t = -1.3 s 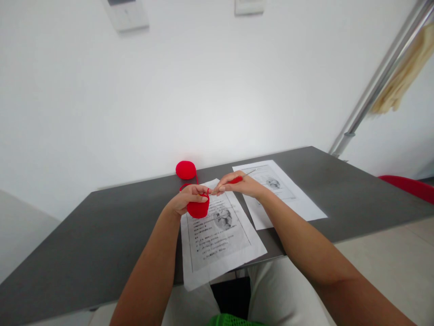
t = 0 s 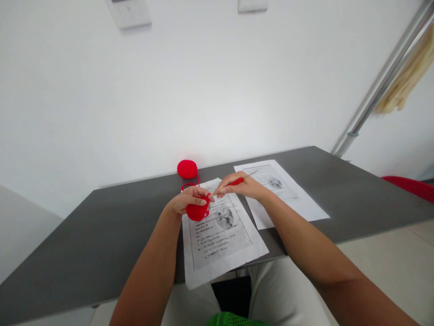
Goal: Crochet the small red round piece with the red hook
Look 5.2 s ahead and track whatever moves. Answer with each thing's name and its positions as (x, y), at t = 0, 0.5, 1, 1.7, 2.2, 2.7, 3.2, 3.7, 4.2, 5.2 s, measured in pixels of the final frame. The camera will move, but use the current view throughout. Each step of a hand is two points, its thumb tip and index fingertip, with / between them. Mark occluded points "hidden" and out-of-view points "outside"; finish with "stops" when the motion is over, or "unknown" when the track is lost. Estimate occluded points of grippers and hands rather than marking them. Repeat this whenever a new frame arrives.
small round red crochet piece: (197, 209) (197, 212) (197, 211) (196, 211) (199, 210) (203, 200) (209, 194) (209, 195) (208, 197) (210, 191)
left hand: (206, 205)/(211, 201) (206, 207)/(211, 205) (206, 207)/(210, 204) (205, 206)/(210, 202) (208, 206)/(208, 202) (210, 193)/(210, 187) (215, 193)/(215, 182) (211, 186)/(212, 179) (212, 188)/(213, 182) (209, 190)/(211, 176)
right hand: (222, 194)/(217, 192) (223, 197)/(219, 196) (222, 197)/(217, 196) (222, 199)/(216, 198) (220, 193)/(217, 194) (216, 187)/(213, 187) (217, 184)/(214, 184) (218, 183)/(216, 182) (222, 183)/(220, 183) (216, 187)/(214, 188)

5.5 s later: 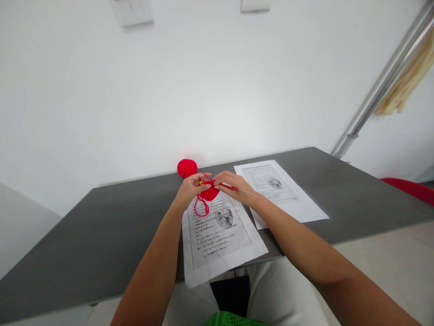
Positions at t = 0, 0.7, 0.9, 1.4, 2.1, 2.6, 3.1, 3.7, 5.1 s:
left hand: (212, 186)/(211, 175) (214, 182)/(215, 175) (214, 182)/(213, 174) (213, 184)/(212, 175) (208, 186)/(209, 180) (209, 187)/(211, 182) (209, 188)/(210, 185) (210, 191)/(212, 186) (210, 177)/(212, 177)

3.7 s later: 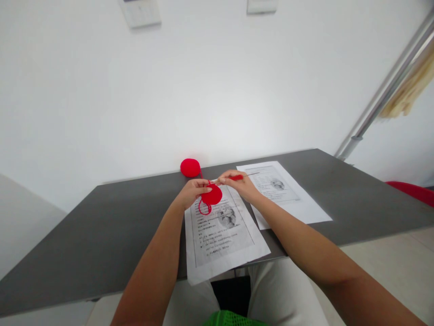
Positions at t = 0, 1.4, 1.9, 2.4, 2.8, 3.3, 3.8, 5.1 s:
small round red crochet piece: (212, 194) (212, 190) (211, 189) (215, 187) (216, 187) (216, 188) (211, 192) (197, 199)
red-handled crochet hook: (235, 178) (232, 180) (235, 178) (235, 178) (228, 191) (232, 184) stops
left hand: (213, 190)/(215, 186) (213, 176)/(215, 176) (208, 173)/(214, 175) (216, 178)/(215, 171) (215, 179)/(213, 170) (216, 184)/(221, 175) (216, 185)/(218, 176) (206, 192)/(211, 185)
right hand: (221, 180)/(219, 181) (218, 180)/(217, 183) (223, 175)/(220, 178) (222, 174)/(219, 178) (217, 185)/(212, 183) (219, 181)/(218, 181) (218, 182)/(216, 182) (219, 189)/(215, 189)

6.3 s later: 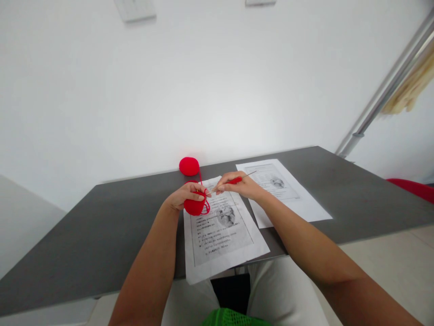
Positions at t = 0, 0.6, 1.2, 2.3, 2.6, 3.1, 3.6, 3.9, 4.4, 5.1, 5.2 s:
small round red crochet piece: (195, 204) (199, 199) (209, 191) (206, 193) (207, 196) (209, 197) (210, 194) (209, 192) (211, 188) (214, 184) (214, 184)
red-handled crochet hook: (234, 181) (231, 182) (231, 182) (236, 175) (238, 175) (234, 181) (228, 186) (229, 187) stops
left hand: (204, 200)/(207, 196) (209, 192)/(208, 190) (211, 187)/(214, 181) (210, 184)/(212, 179) (212, 189)/(214, 182) (213, 189)/(214, 184) (214, 186)/(215, 180) (212, 183)/(213, 175) (213, 180)/(214, 175) stops
right hand: (219, 189)/(218, 190) (214, 186)/(213, 187) (217, 183)/(212, 184) (223, 176)/(220, 179) (224, 178)/(221, 181) (220, 185)/(218, 188) (217, 187)/(213, 189) (216, 187)/(214, 187) stops

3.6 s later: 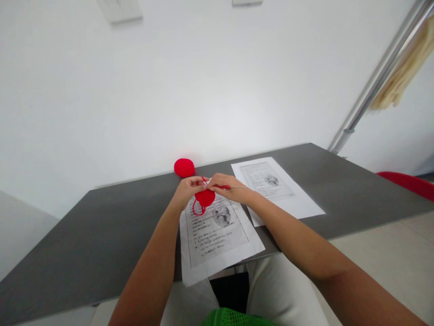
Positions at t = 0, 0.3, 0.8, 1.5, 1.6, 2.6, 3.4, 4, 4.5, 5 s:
small round red crochet piece: (205, 196) (204, 193) (205, 189) (208, 185) (208, 185) (210, 187) (209, 190) (210, 192) (208, 192) (205, 192)
left hand: (208, 187)/(209, 181) (206, 184)/(207, 177) (207, 181)/(208, 176) (207, 178)/(208, 177) (208, 178)/(208, 176) (208, 179)/(207, 174) (210, 183)/(210, 176) (209, 184)/(209, 176) (209, 184)/(209, 176) (205, 185)/(207, 178)

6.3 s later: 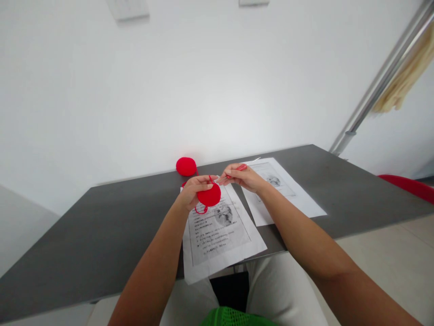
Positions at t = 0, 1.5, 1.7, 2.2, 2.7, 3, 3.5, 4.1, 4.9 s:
small round red crochet piece: (209, 194) (206, 186) (207, 185) (207, 186) (207, 191) (208, 193) (210, 190) (211, 185) (211, 187)
red-handled crochet hook: (239, 169) (233, 171) (234, 170) (233, 174) (233, 173) (230, 180) (229, 179) stops
left hand: (214, 186)/(217, 178) (210, 181)/(207, 174) (211, 180)/(210, 175) (209, 179)/(209, 180) (213, 185)/(209, 183) (214, 186)/(211, 183) (214, 185)/(214, 180) (213, 179)/(211, 171) (211, 182)/(213, 175)
right hand: (226, 171)/(224, 178) (218, 170)/(217, 174) (220, 169)/(219, 173) (219, 171)/(219, 175) (218, 172)/(217, 176) (215, 183)/(212, 183) stops

